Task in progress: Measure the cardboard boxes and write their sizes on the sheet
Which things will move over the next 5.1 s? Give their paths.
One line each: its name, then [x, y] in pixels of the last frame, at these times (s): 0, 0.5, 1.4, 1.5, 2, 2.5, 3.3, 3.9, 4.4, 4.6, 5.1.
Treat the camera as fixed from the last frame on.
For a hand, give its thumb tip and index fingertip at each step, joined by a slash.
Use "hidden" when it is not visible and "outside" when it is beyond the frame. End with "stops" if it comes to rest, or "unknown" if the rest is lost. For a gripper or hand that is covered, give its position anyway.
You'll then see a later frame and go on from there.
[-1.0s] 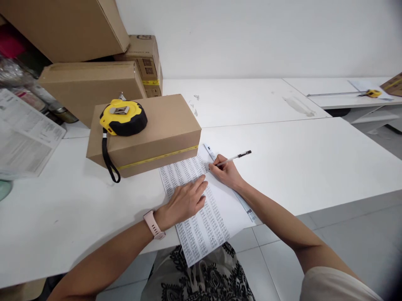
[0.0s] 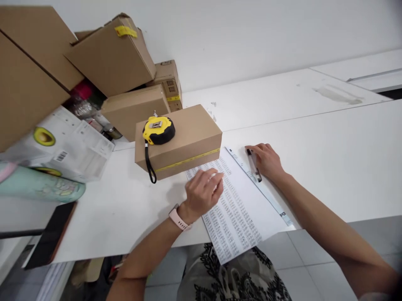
yellow and black tape measure: [159, 130] [158, 129] [157, 135] [137, 127] [126, 133] [130, 132] [117, 138] [105, 143] [176, 231] [186, 199] [193, 190]
black and clear pen: [254, 165] [264, 174] stops
left hand: [216, 180]/[221, 175] [175, 133]/[143, 115] [130, 117]/[153, 122] [111, 113]/[133, 116] [108, 119]/[127, 124] [111, 120]/[130, 126] unknown
right hand: [258, 154]/[246, 148] [255, 152]/[248, 146] [212, 109]/[214, 119] [215, 100]/[220, 108] [202, 113]/[209, 117] [204, 116]/[205, 114] [202, 118]/[204, 116] [205, 114]/[208, 112] [170, 102]/[178, 106] [167, 102]/[175, 107] [171, 110]/[174, 110]

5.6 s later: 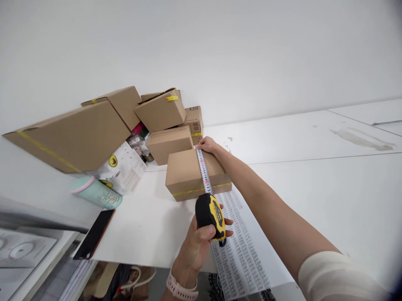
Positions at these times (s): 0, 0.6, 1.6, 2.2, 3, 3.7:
yellow and black tape measure: [210, 217] [210, 217] [202, 224] [159, 198] [175, 272] [229, 291]
cardboard box with yellow tape stripe: [198, 173] [198, 173] [198, 173] [198, 172] [200, 186] [206, 186]
left hand: [214, 226]/[217, 204] [214, 227]/[216, 204] [204, 245]/[201, 204] [160, 209]/[159, 186] outside/[168, 233] outside/[232, 257]
right hand: [197, 149]/[199, 149] [196, 149]/[199, 148] [201, 130]/[199, 136] [230, 179]/[225, 166] [227, 166]/[227, 153] [197, 157]/[202, 160]

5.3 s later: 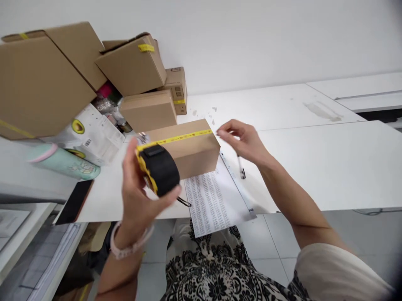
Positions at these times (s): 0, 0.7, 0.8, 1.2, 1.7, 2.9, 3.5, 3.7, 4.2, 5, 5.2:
yellow and black tape measure: [158, 169] [158, 133] [159, 128] stops
black and clear pen: [241, 166] [244, 162] [249, 158] [248, 160] [237, 157] [234, 156] stops
left hand: [182, 186]/[137, 140] [171, 138]/[156, 122] [171, 133]/[156, 119] [212, 172]/[215, 170] [216, 181]/[216, 171] stops
right hand: [220, 133]/[218, 136] [247, 153]/[242, 151] [248, 153]/[243, 150] [236, 150]/[230, 157] [216, 161]/[219, 161] stops

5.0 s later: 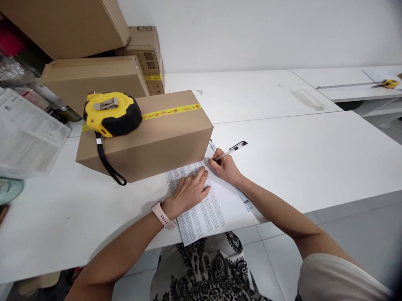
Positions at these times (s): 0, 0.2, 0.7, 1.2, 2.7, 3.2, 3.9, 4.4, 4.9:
black and clear pen: [229, 152] [229, 152] [229, 151] [229, 152] [231, 151] [230, 151] [235, 159] [250, 177] [250, 177]
cardboard box with yellow tape stripe: [148, 136] [148, 136] [148, 136] [148, 136] [148, 136] [148, 136] [148, 136] [148, 136] [162, 139]
left hand: [208, 187]/[207, 171] [208, 186]/[207, 172] [208, 186]/[207, 172] [209, 186]/[207, 172] [209, 186]/[207, 172] [208, 186]/[206, 172] [208, 186]/[207, 173] [135, 130]/[101, 108] [136, 120]/[95, 96]
right hand: [208, 160]/[214, 162] [208, 161]/[214, 163] [209, 160]/[215, 162] [209, 160]/[215, 161] [210, 160]/[217, 161] [211, 159]/[217, 160] [226, 146]/[221, 144] [236, 144]/[230, 132] [177, 142]/[172, 121]

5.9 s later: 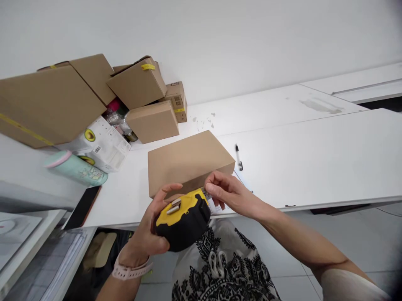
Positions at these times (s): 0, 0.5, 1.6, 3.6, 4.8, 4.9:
yellow and black tape measure: [183, 220] [125, 173] [122, 175] [226, 247] [236, 249] [237, 249]
left hand: [180, 240]/[180, 187] [100, 165]/[122, 162] [99, 169]/[116, 165] [198, 235]/[221, 225] unknown
right hand: [204, 187]/[207, 194] [223, 129]/[223, 133] [210, 141]/[208, 140] [179, 131]/[183, 133] [176, 141]/[186, 142] [176, 125]/[182, 132]

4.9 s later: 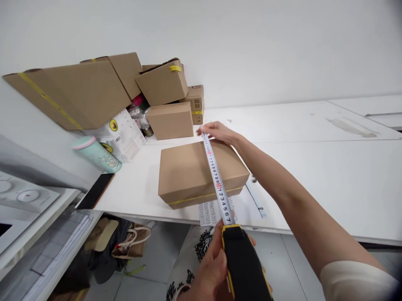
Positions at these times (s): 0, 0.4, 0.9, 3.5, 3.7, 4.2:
yellow and black tape measure: [245, 264] [149, 245] [136, 183] [260, 238] stops
cardboard box with yellow tape stripe: [202, 173] [202, 173] [199, 158] stops
left hand: [225, 245]/[248, 242] [128, 242]/[135, 213] [117, 176]/[141, 157] [232, 215]/[240, 198] [233, 214]/[239, 197] [227, 211]/[242, 197]
right hand: [198, 126]/[201, 134] [249, 163]/[244, 158] [229, 145]/[229, 133] [198, 131]/[203, 132] stops

